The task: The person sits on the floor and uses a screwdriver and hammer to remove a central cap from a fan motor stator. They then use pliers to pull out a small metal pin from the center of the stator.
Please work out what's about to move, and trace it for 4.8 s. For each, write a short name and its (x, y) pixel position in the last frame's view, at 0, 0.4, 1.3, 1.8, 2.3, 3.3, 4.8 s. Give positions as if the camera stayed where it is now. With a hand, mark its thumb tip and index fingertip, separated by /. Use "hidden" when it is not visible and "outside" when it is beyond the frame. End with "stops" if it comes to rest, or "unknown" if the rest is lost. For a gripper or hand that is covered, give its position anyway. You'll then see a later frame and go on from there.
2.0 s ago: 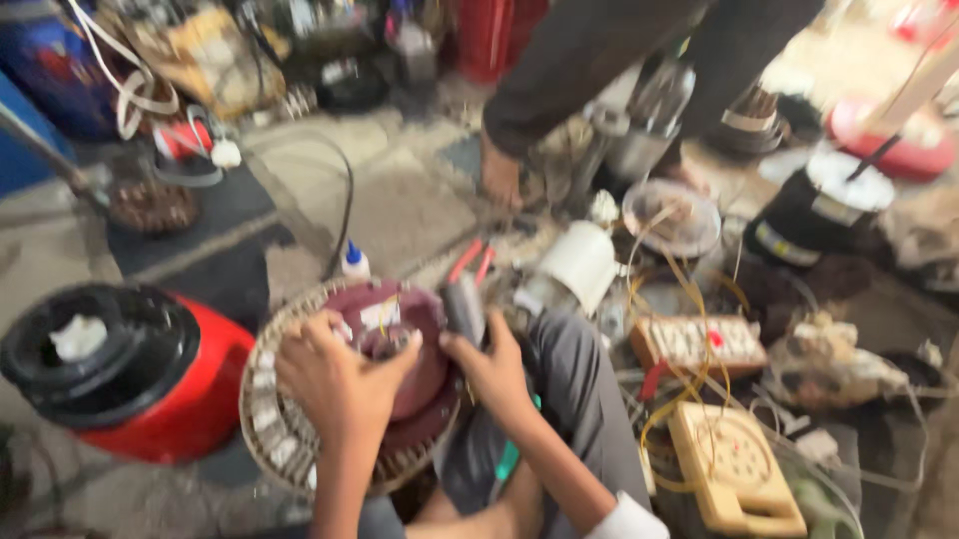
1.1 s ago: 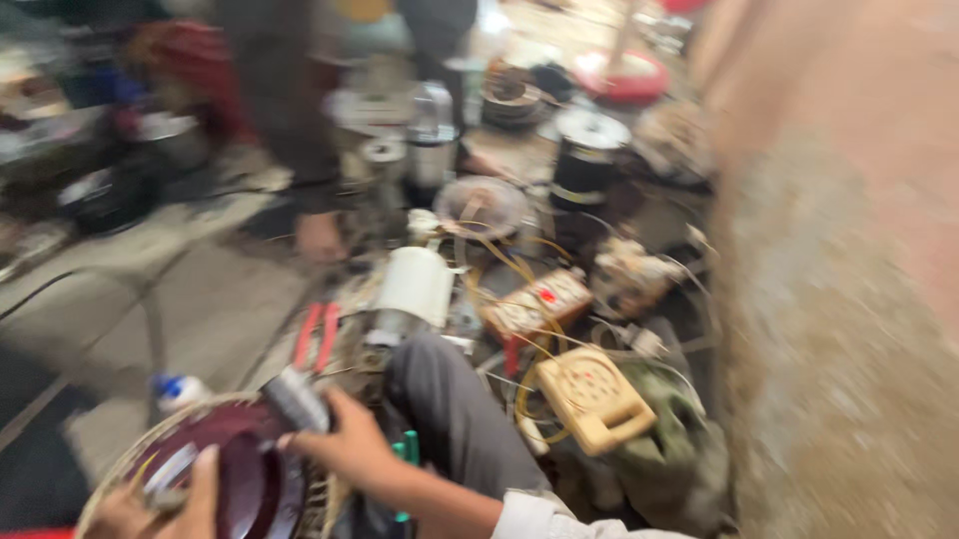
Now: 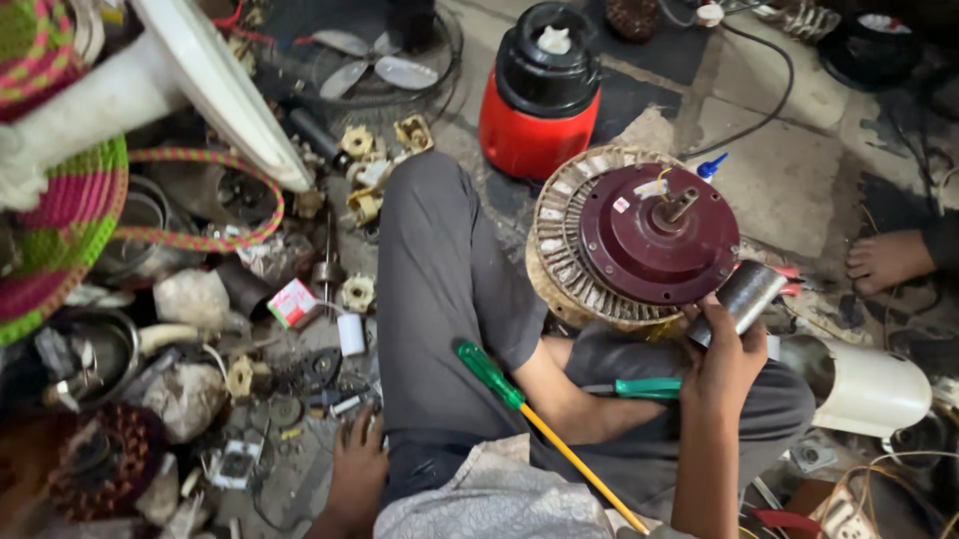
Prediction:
maroon fan motor cover: (659, 232) (659, 232) (653, 267) (643, 268) (646, 242) (653, 257) (606, 248)
fan motor stator with shaft: (673, 211) (673, 211) (671, 223) (657, 222) (675, 199) (668, 220) (620, 231)
short steel pipe: (739, 301) (743, 298) (777, 270) (752, 193) (741, 224) (746, 232) hidden
left hand: (388, 448)/(384, 421) (334, 382)/(292, 382) (702, 236)/(653, 181) (693, 247)/(658, 180) (698, 218)/(671, 136) (690, 244)/(675, 169) (584, 175)/(587, 172)
right hand: (711, 301)/(725, 297) (711, 298)/(727, 296) (733, 287)/(798, 262) (728, 253)/(809, 167) (739, 267)/(819, 207) (750, 266)/(807, 238) (677, 272)/(682, 277)

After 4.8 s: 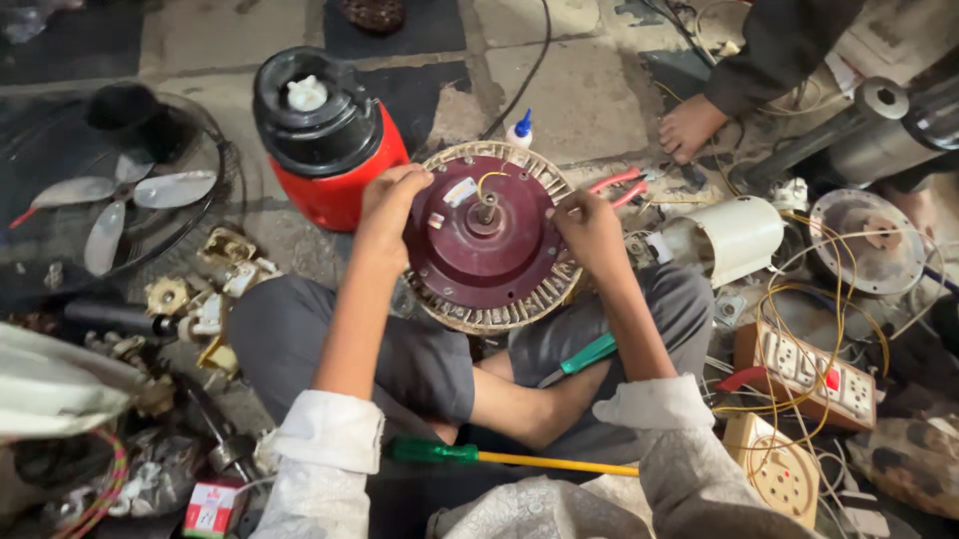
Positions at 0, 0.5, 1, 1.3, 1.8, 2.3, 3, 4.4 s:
maroon fan motor cover: (482, 232) (447, 241) (418, 227) (436, 231) (481, 234) stops
fan motor stator with shaft: (484, 216) (443, 225) (408, 209) (431, 213) (481, 214) stops
long screwdriver with green handle and yellow shaft: (517, 460) (517, 460) (517, 460) (517, 460) (517, 460) (517, 460) (517, 460) (168, 231)
small yellow screwdriver: hidden (564, 279) (564, 279) (576, 278) (596, 276) (616, 274) (548, 395) (645, 300)
left hand: (424, 179)/(425, 172) (394, 195)/(380, 182) (352, 188)/(338, 198) (364, 195)/(341, 195) (466, 403)/(460, 407) (509, 375)/(506, 362) (545, 416)/(539, 394) (319, 240)/(327, 233)
right hand: (551, 213)/(557, 214) (702, 323)/(688, 319) (546, 303)/(552, 297) (516, 276)/(526, 273) (557, 253)/(569, 253) (616, 288)/(632, 284) (563, 407)/(541, 378) (655, 320)/(646, 298)

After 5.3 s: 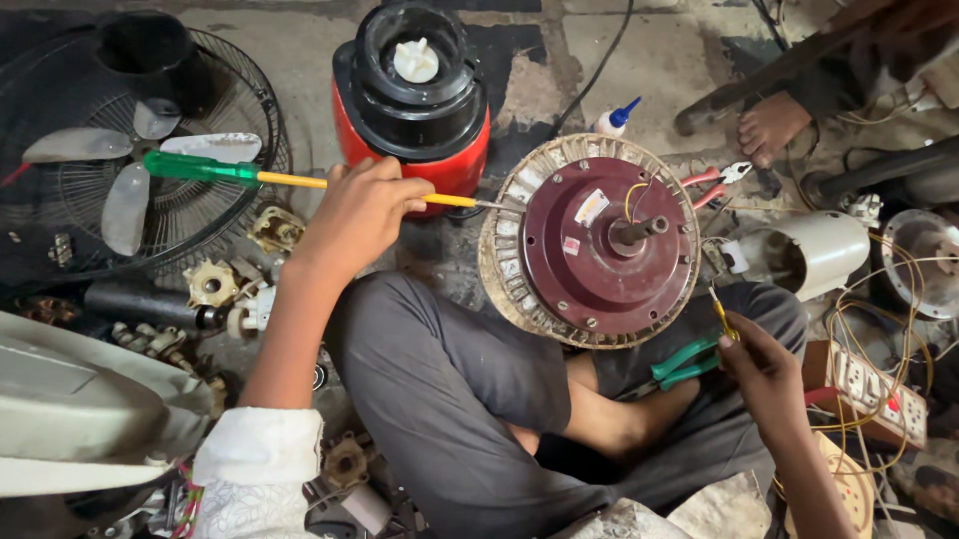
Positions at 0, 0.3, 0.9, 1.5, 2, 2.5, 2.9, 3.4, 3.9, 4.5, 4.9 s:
fan motor stator with shaft: (632, 234) (632, 234) (632, 234) (632, 234) (632, 234) (632, 234) (632, 234) (632, 234) (626, 248) (628, 231) (612, 236)
long screwdriver with green handle and yellow shaft: (315, 183) (336, 180) (314, 215) (287, 188) (300, 286) (267, 229) (279, 274) (264, 331) (360, 462) stops
small yellow screwdriver: (724, 319) (708, 314) (675, 300) (661, 258) (652, 259) (659, 247) (644, 258) (627, 272) (691, 306) hidden hidden
steel hammer: (734, 93) (734, 93) (734, 93) (734, 93) (734, 93) (734, 93) (734, 93) (734, 93) (734, 93) (725, 115) (869, 293)
left hand: (406, 201)/(427, 195) (417, 206)/(431, 197) (377, 217)/(396, 205) (407, 212)/(394, 208) (393, 251)/(384, 245) (408, 247)/(386, 249) (411, 240)/(393, 237) (362, 253)/(349, 250) (528, 274)/(463, 189) (572, 223)/(498, 176) (587, 202)/(515, 168)
right hand: (726, 343)/(727, 318) (716, 336)/(713, 314) (660, 302)/(662, 286) (682, 281)/(682, 263) (663, 280)/(665, 264) (673, 259)/(680, 246) (668, 266)/(680, 259) (647, 299)/(653, 290) (697, 307)/(715, 301) (703, 104)/(685, 100) (787, 251)/(762, 228)

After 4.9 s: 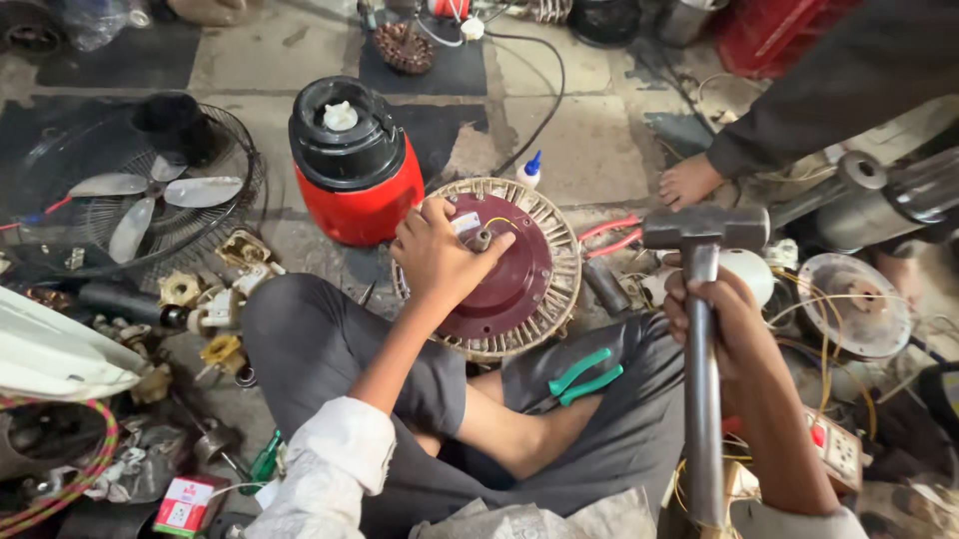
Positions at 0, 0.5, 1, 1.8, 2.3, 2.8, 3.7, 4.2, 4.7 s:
maroon fan motor cover: (489, 269) (481, 276) (485, 277) (500, 263) (481, 270) (490, 322) (490, 306) (494, 292) (492, 281)
fan motor stator with shaft: (479, 243) hidden hidden (495, 227) (475, 249) (481, 262) (492, 287) (488, 262) (493, 223)
steel hammer: (701, 292) (557, 332) (570, 329) (622, 292) (567, 292) (564, 359) (589, 354) (594, 301) (625, 174)
left hand: (510, 238)/(447, 209) (517, 243)/(465, 207) (526, 236)/(467, 194) (534, 222)/(456, 181) (507, 246)/(463, 202) (508, 272)/(460, 208) (529, 271)/(478, 219) (521, 272)/(473, 216) (508, 300)/(455, 241)
right hand: (690, 282)/(670, 262) (537, 287)/(524, 274) (545, 275)/(534, 273) (618, 260)/(600, 256) (545, 265)/(532, 257) (528, 314)/(521, 302) (551, 281)/(550, 301) (582, 249)/(572, 269) (630, 156)/(616, 158)

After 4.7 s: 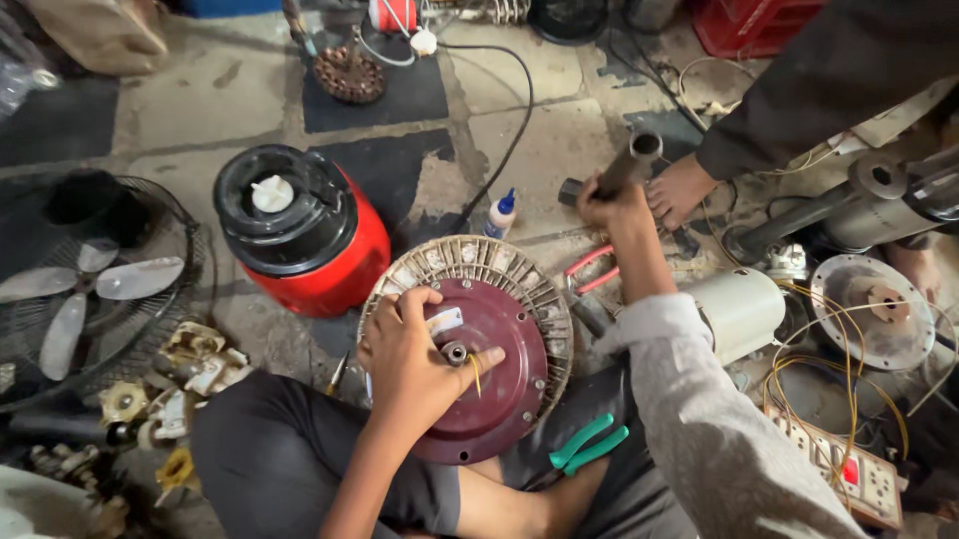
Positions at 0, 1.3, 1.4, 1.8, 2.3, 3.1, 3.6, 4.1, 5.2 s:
maroon fan motor cover: (472, 371) (463, 365) (458, 366) (458, 365) (445, 378) stops
fan motor stator with shaft: (456, 355) (468, 357) (464, 355) (454, 355) (435, 370) hidden hidden (453, 367) (453, 367)
steel hammer: (611, 180) (600, 203) stops
green-handled long-nose pliers: (575, 454) (575, 454) (575, 454) (575, 454) (575, 454) (575, 454) (575, 454) (565, 466) (580, 485)
left hand: (498, 357)/(433, 297) (386, 327)/(374, 294) (378, 326)/(369, 298) (385, 344)/(378, 316) (371, 363)/(361, 327) (400, 383)/(451, 344) (431, 385)/(438, 372) (440, 372)/(433, 370) (466, 368)/(455, 359)
right hand: (615, 158)/(600, 162) (539, 302)/(533, 288) (537, 303)/(532, 289) (531, 299)/(527, 286) (521, 329)/(522, 313) (686, 446)/(693, 432) (559, 441)/(550, 413) (587, 449)/(586, 436) (618, 533)/(573, 493)

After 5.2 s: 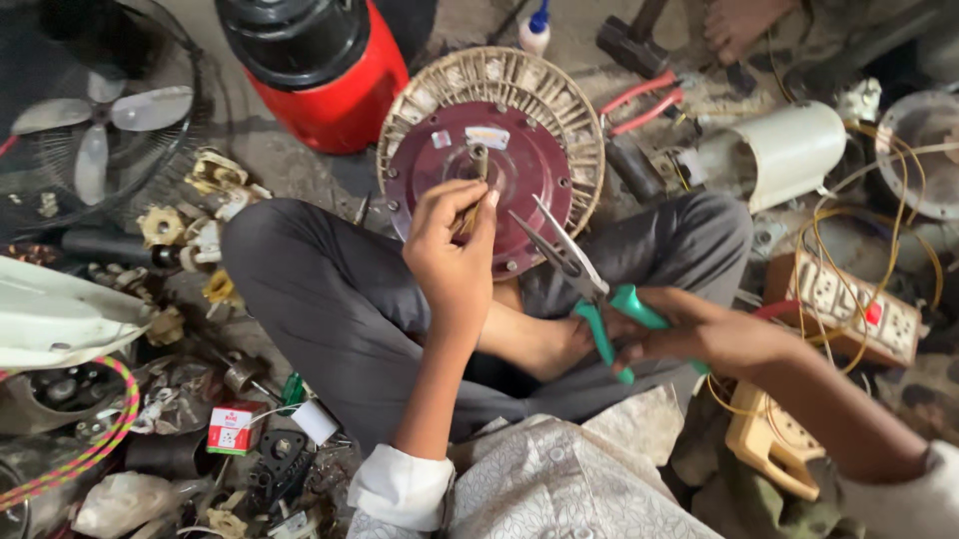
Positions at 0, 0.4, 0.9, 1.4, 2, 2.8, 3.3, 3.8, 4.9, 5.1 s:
maroon fan motor cover: (479, 186) (479, 186) (479, 186) (479, 186) (479, 186) (494, 190) (499, 175) (489, 203) (691, 152) (751, 133)
fan motor stator with shaft: (478, 162) (478, 162) (478, 162) (478, 162) (478, 162) (494, 172) (507, 175) (488, 185) (500, 158) (500, 158)
green-handled long-nose pliers: (602, 296) (600, 207) (557, 207) (541, 192) (609, 238) (628, 361) stops
left hand: (491, 197)/(480, 186) (473, 208)/(456, 210) (492, 206)/(471, 209) (510, 208)/(490, 232) (457, 258)/(439, 257) (450, 187)/(445, 203) (471, 169)/(447, 150) (452, 188)/(413, 205) (405, 134)/(414, 106) (354, 223)/(357, 210)
right hand: (632, 357)/(590, 326) (657, 247)/(631, 252) (617, 246)/(593, 255) (579, 231)/(570, 229) (657, 278)/(652, 238) (571, 153)/(570, 165) (544, 145)/(560, 127) (538, 173)/(565, 144) (765, 201)/(783, 150) (769, 179)/(798, 122)

